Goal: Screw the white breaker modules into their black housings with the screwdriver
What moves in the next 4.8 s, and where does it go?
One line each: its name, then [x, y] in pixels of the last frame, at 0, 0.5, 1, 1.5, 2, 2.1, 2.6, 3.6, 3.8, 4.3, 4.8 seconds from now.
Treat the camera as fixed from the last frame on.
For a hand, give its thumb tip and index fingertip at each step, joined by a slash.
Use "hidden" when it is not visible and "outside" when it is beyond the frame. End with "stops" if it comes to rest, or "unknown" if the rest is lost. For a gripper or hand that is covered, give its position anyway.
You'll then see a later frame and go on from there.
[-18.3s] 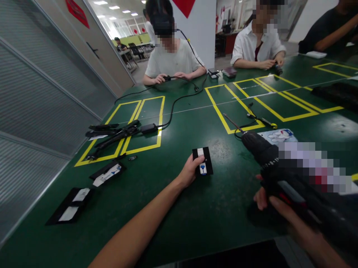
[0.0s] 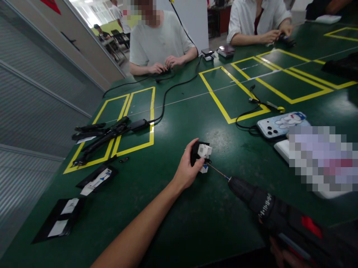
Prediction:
black cordless drill with red switches: hidden hidden [268, 218] [230, 192] [234, 195] stops
white breaker module with blue lever: [204, 157] [199, 155] [196, 158] [199, 158] [202, 157] [202, 156] [207, 158] [202, 156] stops
small black fastening clip: [208, 161] [203, 159] [199, 158] [202, 159] hidden hidden hidden hidden hidden [206, 158] [188, 149]
left hand: [204, 158]/[198, 140] [201, 155]/[196, 142] [197, 154]/[200, 150] [200, 157]/[199, 147] [203, 161]/[200, 144] [203, 161]/[201, 144] [206, 159]/[201, 144] [198, 155]/[194, 143] [201, 156]/[194, 140] [205, 161]/[206, 157] [184, 151]/[185, 149]

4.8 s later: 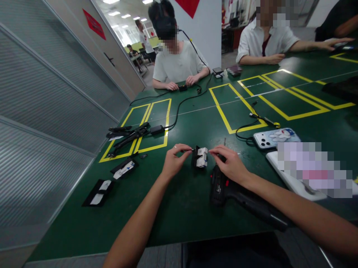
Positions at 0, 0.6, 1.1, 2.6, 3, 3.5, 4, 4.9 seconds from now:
white breaker module with blue lever: [202, 157] [202, 157] [202, 159] [207, 156] [209, 155] [208, 155] [206, 159] [120, 178]
black breaker housing: [196, 157] [196, 157] [196, 161] [181, 162] [145, 182] [142, 187] stops
small black fastening clip: [193, 150] [165, 150] stops
left hand: [190, 151]/[191, 150] [165, 148]/[165, 147] [204, 177]/[202, 148] [186, 171]/[181, 153] [149, 190]/[147, 171] [140, 186]/[136, 173] [208, 163]/[200, 150] [121, 178]/[123, 180]
right hand: [213, 155]/[208, 154] [212, 157]/[207, 157] [206, 168]/[204, 145] [210, 162]/[211, 139] [210, 162]/[212, 137] [210, 162]/[212, 138] [211, 169]/[208, 146] [204, 173]/[200, 155]

